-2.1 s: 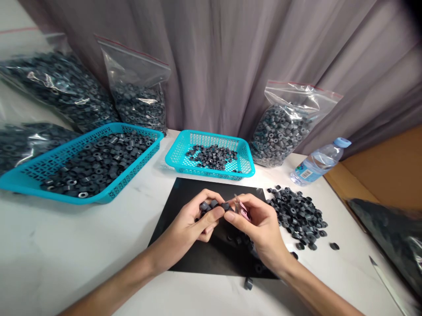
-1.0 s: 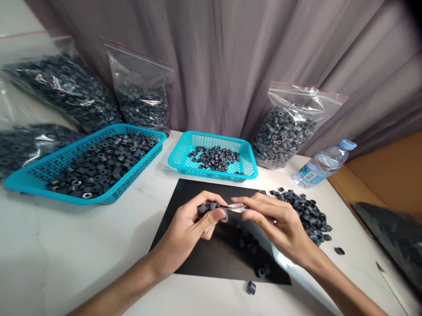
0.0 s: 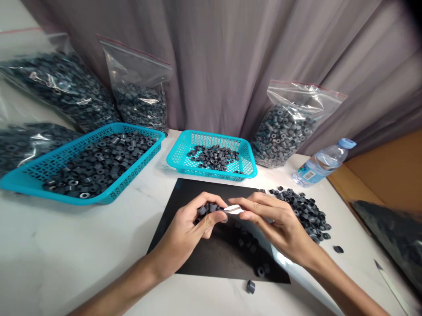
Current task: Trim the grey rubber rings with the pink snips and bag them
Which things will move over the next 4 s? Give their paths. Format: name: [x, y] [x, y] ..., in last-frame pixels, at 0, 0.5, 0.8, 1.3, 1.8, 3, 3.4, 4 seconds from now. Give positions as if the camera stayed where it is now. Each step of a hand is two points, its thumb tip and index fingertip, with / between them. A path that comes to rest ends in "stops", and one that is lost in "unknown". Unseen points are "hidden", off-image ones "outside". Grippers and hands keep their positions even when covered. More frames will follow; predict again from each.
pink snips: [235, 210] [236, 208] [247, 196] [276, 208] [281, 246] [267, 221] [268, 223] [266, 281]
handful of grey rubber rings: [207, 210] [207, 209] [208, 208] [209, 218] [206, 217] [247, 232] [249, 233] [251, 230]
left hand: [223, 211]/[222, 211] [222, 210]/[221, 211] [220, 207]/[223, 206] [216, 198]/[229, 202] [212, 205]/[217, 208] [262, 270]/[237, 217] [272, 257]/[248, 218] [268, 238]/[254, 222]
right hand: [245, 217]/[229, 206] [245, 216]/[229, 203] [255, 203]/[241, 192] [262, 207]/[273, 216] [264, 265]/[273, 259] [259, 223]/[260, 230] [258, 224]/[258, 228] [261, 303]/[256, 294]

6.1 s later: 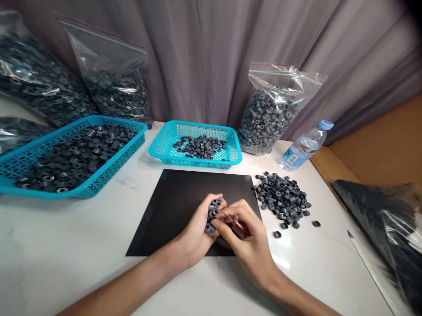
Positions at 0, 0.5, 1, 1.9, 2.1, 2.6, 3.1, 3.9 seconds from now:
pink snips: [236, 225] [237, 223] [232, 230] [243, 222] [241, 224] [245, 220] [245, 224] [261, 196]
handful of grey rubber rings: [213, 215] [213, 217] [216, 215] [213, 219] [212, 220] [215, 219] [217, 223] [211, 210]
left hand: [220, 197]/[217, 208] [221, 200]/[218, 211] [221, 202]/[223, 213] [223, 202]/[222, 215] [223, 202]/[221, 213] [226, 202]/[226, 213] [228, 206]/[230, 219] [221, 194]/[222, 206]
right hand: [218, 222]/[220, 225] [217, 224]/[221, 223] [217, 230]/[215, 226] [228, 216]/[218, 210] [226, 219]/[218, 211] [229, 215]/[223, 211] [226, 221]/[219, 212] [248, 193]/[249, 200]

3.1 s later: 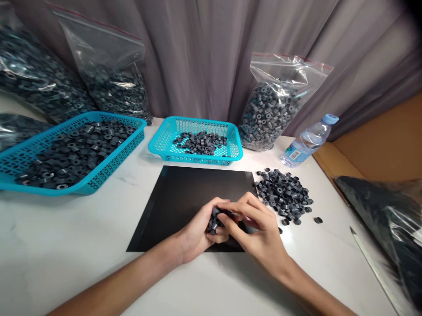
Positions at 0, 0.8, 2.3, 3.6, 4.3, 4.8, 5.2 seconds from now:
pink snips: [245, 220] [261, 192] hidden [211, 186] [206, 190] [208, 194] [209, 190]
handful of grey rubber rings: [216, 219] [210, 206] hidden hidden hidden hidden hidden
grey rubber ring: hidden [244, 189] [244, 177] [193, 190] [196, 193] [198, 195] [200, 197]
left hand: [228, 202]/[230, 215] [221, 191]/[221, 203] [299, 57]/[299, 53] [194, 196]/[198, 184] [195, 194]/[204, 187] [194, 196]/[205, 191] [194, 197]/[205, 186]
right hand: [225, 217]/[218, 209] [248, 189]/[249, 196] [246, 177]/[245, 183] [219, 197]/[203, 171] [219, 194]/[200, 176] [222, 194]/[201, 178] [227, 191]/[206, 175]

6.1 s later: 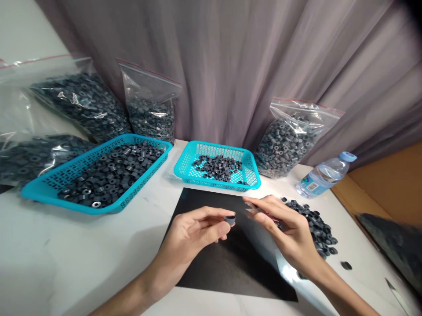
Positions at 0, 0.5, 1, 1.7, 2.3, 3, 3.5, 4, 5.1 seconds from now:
pink snips: [254, 211] [261, 223] [259, 224] [254, 223] [255, 215] [242, 218] [241, 220] [238, 221] [238, 217]
left hand: [230, 223]/[234, 216] [230, 224]/[238, 214] [234, 229]/[238, 220] [233, 228]/[234, 223] [231, 221]/[230, 219] [228, 221]/[224, 214] [230, 222]/[225, 216] [229, 222]/[224, 216] [226, 221]/[221, 217]
right hand: [256, 216]/[245, 200] [244, 235]/[239, 214] [242, 232]/[245, 226] [239, 225]/[236, 229] [257, 213]/[241, 215] [249, 226]/[236, 211] [248, 227]/[233, 213] [245, 227]/[230, 212] [247, 223]/[232, 211]

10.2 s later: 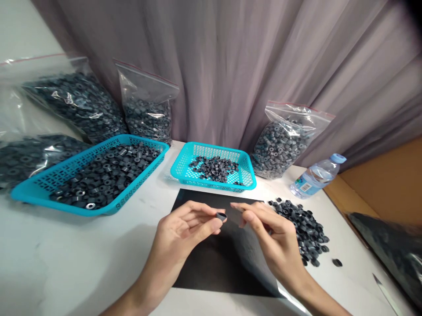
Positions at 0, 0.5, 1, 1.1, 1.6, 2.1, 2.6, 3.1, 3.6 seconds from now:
pink snips: [243, 212] [246, 222] [249, 201] [260, 185] [326, 95] [313, 200] [324, 204] [307, 212] [296, 219]
small turquoise basket: [214, 168] [214, 168] [214, 168] [214, 168] [214, 168] [218, 166] [260, 200] [250, 205] [243, 206]
left hand: [220, 220]/[214, 217] [221, 223]/[209, 220] [210, 205]/[212, 211] [208, 202]/[209, 200] [198, 196]/[203, 178] [204, 196]/[202, 185] [225, 224]/[217, 214] [210, 189]/[201, 181] [195, 187]/[184, 187]
right hand: [246, 213]/[236, 225] [220, 234]/[222, 219] [232, 203]/[231, 209] [248, 181]/[247, 191] [318, 95]/[316, 95] [305, 201]/[303, 202] [317, 203]/[312, 201] [303, 210]/[300, 213] [289, 214]/[286, 220]

